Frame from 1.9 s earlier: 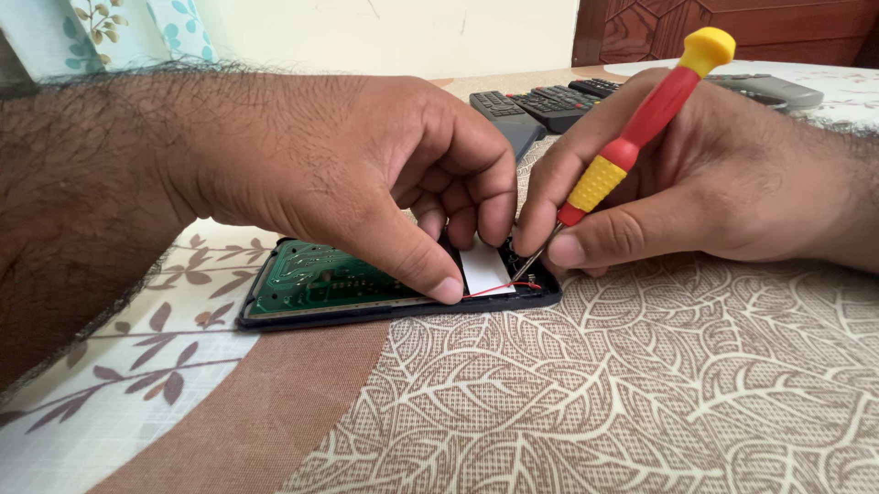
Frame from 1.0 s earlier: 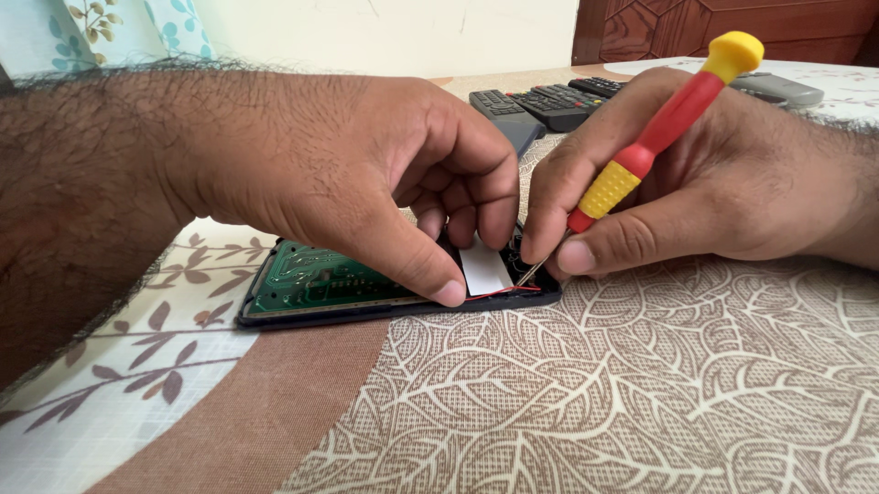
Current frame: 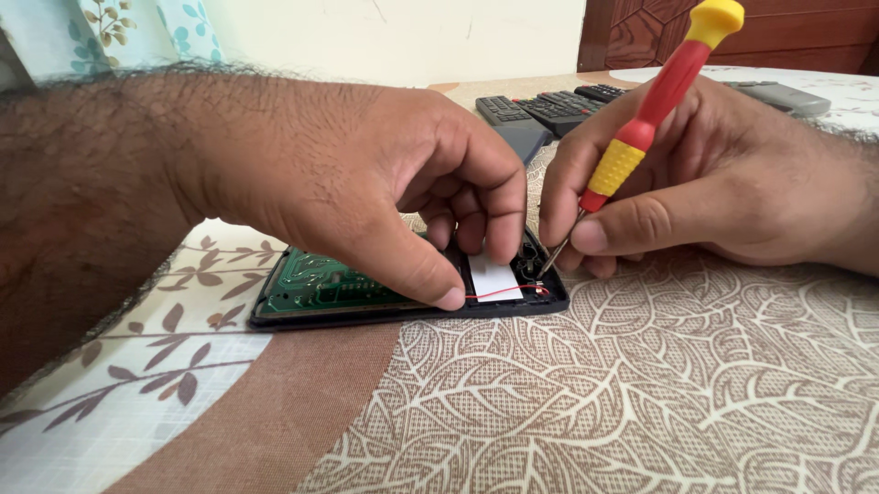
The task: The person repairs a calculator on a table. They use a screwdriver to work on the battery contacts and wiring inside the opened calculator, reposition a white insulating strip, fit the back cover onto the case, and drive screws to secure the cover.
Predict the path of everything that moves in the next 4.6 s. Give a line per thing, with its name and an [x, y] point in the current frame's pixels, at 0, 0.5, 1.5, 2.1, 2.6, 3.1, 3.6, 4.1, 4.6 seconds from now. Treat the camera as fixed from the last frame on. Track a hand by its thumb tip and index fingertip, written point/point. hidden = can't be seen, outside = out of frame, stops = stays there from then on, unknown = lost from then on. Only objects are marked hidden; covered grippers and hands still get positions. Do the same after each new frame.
red and yellow screwdriver: [636, 136] [630, 139] [639, 146] [639, 135] [632, 141] [628, 142] [627, 142] [616, 134] [615, 112]
left hand: [454, 312]/[486, 284] [469, 300]/[485, 277] [471, 304]/[491, 275] [475, 304]/[490, 282] [462, 314]/[475, 298] [457, 314]/[471, 304] [464, 315]/[477, 294] [482, 332]/[481, 306] [489, 328]/[479, 304]
right hand: [584, 239]/[555, 234] [582, 239]/[553, 237] [582, 244]/[556, 239] [589, 231]/[558, 227] [584, 237]/[553, 234] [579, 244]/[549, 236] [583, 243]/[551, 243] [590, 233]/[557, 233] [593, 233]/[575, 231]

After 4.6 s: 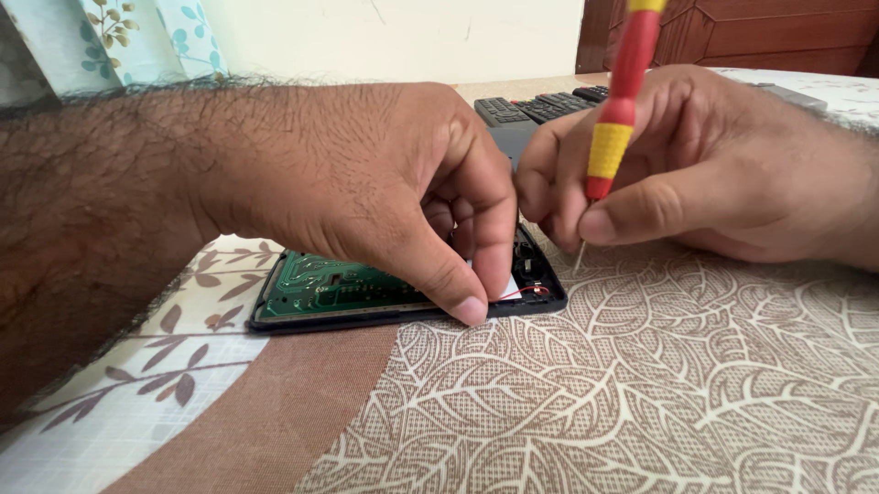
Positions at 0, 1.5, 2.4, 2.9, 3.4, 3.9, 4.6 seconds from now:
red and yellow screwdriver: [618, 113] [528, 143] [531, 142] [528, 134] [528, 133] [531, 132] [538, 126]
opened black calculator with green circuit board: [408, 287] [409, 273] [412, 275] [412, 270] stops
left hand: [492, 329]/[482, 305] [458, 301]/[452, 280] [471, 312]/[522, 287] [475, 304]/[510, 280] [461, 319]/[467, 283] [457, 319]/[467, 283] [489, 318]/[437, 256]
right hand: [596, 234]/[578, 232] [536, 231]/[478, 190] [537, 238]/[473, 189] [535, 226]/[470, 176] [540, 224]/[476, 168] [544, 217]/[477, 162] [541, 220]/[491, 168]

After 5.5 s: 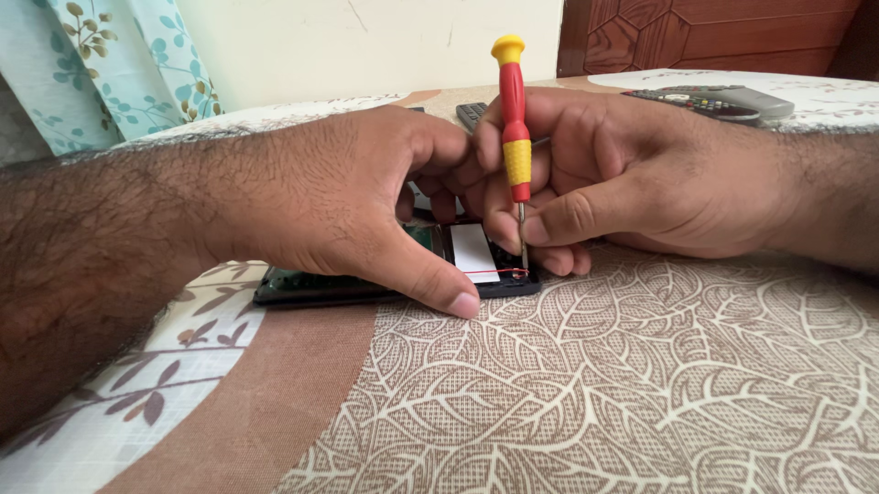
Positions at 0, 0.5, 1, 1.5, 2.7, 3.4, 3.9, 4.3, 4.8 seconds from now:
red and yellow screwdriver: [516, 134] [516, 134] [521, 138] [567, 145] [627, 157] [682, 216] [714, 296] [725, 252] [692, 201]
opened black calculator with green circuit board: [398, 266] [399, 261] [401, 263] [411, 264] [416, 261] [411, 261] [412, 261] [421, 256] [437, 246]
left hand: [468, 320]/[471, 217] [468, 309]/[477, 217] [466, 312]/[473, 219] [472, 310]/[475, 238] [477, 315]/[470, 267] [475, 316]/[465, 267] [479, 315]/[465, 272] [481, 316]/[475, 284] [510, 310]/[483, 281]
right hand: [520, 227]/[475, 177] [518, 230]/[471, 173] [524, 232]/[473, 177] [553, 252]/[513, 213] [577, 256]/[576, 225] [604, 283]/[618, 269] [602, 311]/[628, 306] [612, 290]/[646, 297] [600, 273]/[616, 261]

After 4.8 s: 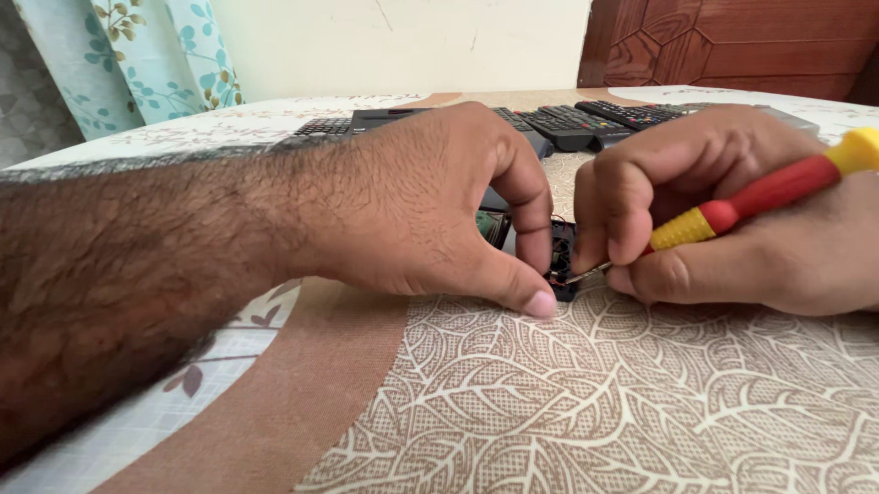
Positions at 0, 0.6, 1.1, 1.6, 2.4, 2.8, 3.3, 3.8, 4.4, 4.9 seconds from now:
red and yellow screwdriver: [718, 215] [662, 161] [602, 129] [573, 146] [570, 144] [573, 145] [554, 147] [552, 149] [596, 150] [599, 141]
opened black calculator with green circuit board: [464, 244] [465, 240] [481, 237] [479, 237] [477, 234] [477, 235] [473, 235] [475, 237] stops
left hand: [533, 310]/[507, 281] [535, 299]/[513, 292] [534, 303]/[506, 263] [540, 305]/[496, 274] [533, 292]/[524, 177] [530, 291]/[523, 171] [537, 295]/[530, 168] [537, 295]/[534, 176] [536, 294]/[529, 187] [540, 282]/[533, 178]
right hand: [621, 281]/[638, 270] [601, 251]/[593, 234] [576, 207]/[563, 227] [560, 223]/[556, 242] [557, 211]/[577, 239] [556, 213]/[571, 247] [544, 224]/[549, 255] [537, 233]/[557, 264] [560, 252]/[571, 262] [558, 223]/[570, 241]

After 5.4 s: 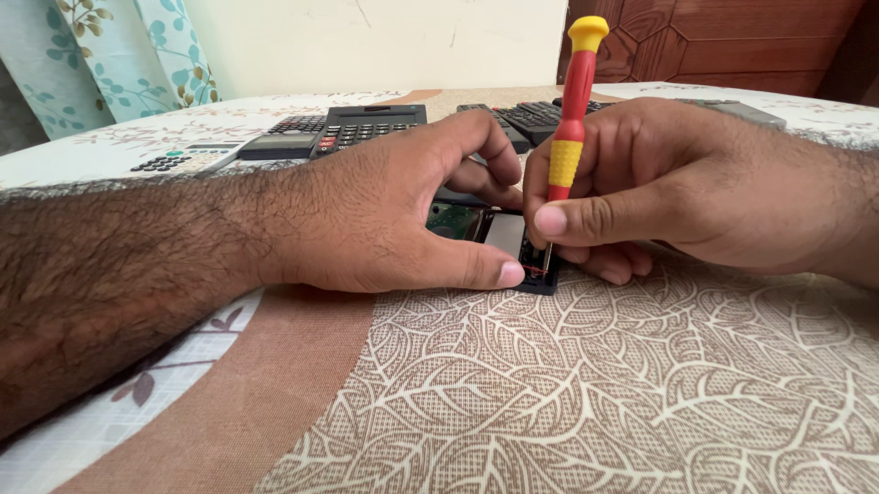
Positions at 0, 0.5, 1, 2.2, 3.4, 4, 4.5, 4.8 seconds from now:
red and yellow screwdriver: [569, 133] [571, 129] [571, 123] [571, 135] [561, 138] [602, 133] [607, 137] [598, 136]
left hand: [508, 282]/[505, 173] [507, 279]/[501, 174] [516, 254]/[508, 174] [508, 285]/[503, 184] [505, 288]/[497, 191] [509, 287]/[496, 274] [516, 285]/[506, 275] [517, 287]/[503, 278]
right hand: [528, 214]/[541, 239] [545, 211]/[542, 230] [543, 200]/[546, 232] [541, 224]/[558, 253] [531, 235]/[536, 248] [555, 222]/[549, 228] [564, 225]/[549, 230] [557, 222]/[555, 232]

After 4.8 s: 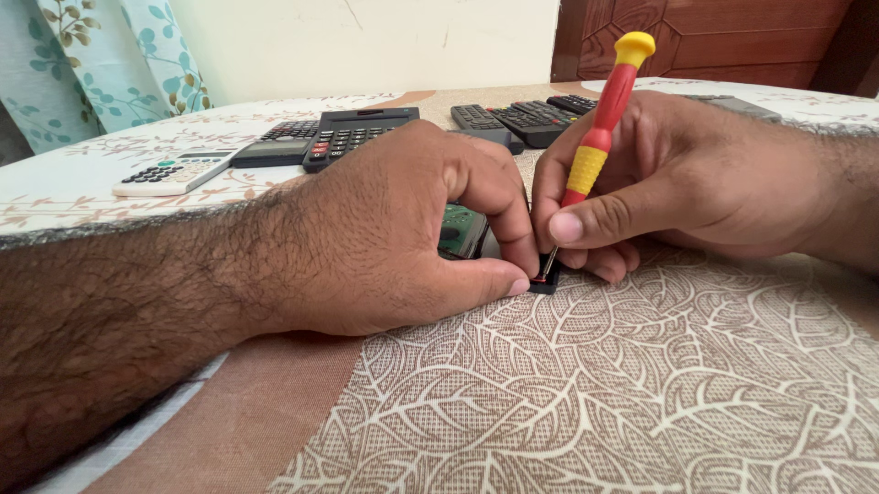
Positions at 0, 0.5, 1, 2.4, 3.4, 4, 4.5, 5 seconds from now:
left hand: [517, 297]/[502, 287] [513, 297]/[497, 281] [513, 298]/[509, 288] [511, 300]/[504, 285] [512, 303]/[513, 292] [510, 302]/[508, 286] [536, 303]/[491, 295] [536, 302]/[507, 294]
right hand: [556, 228]/[555, 237] [553, 232]/[553, 255] [558, 233]/[559, 253] [559, 224]/[555, 246] [561, 234]/[558, 251] stops

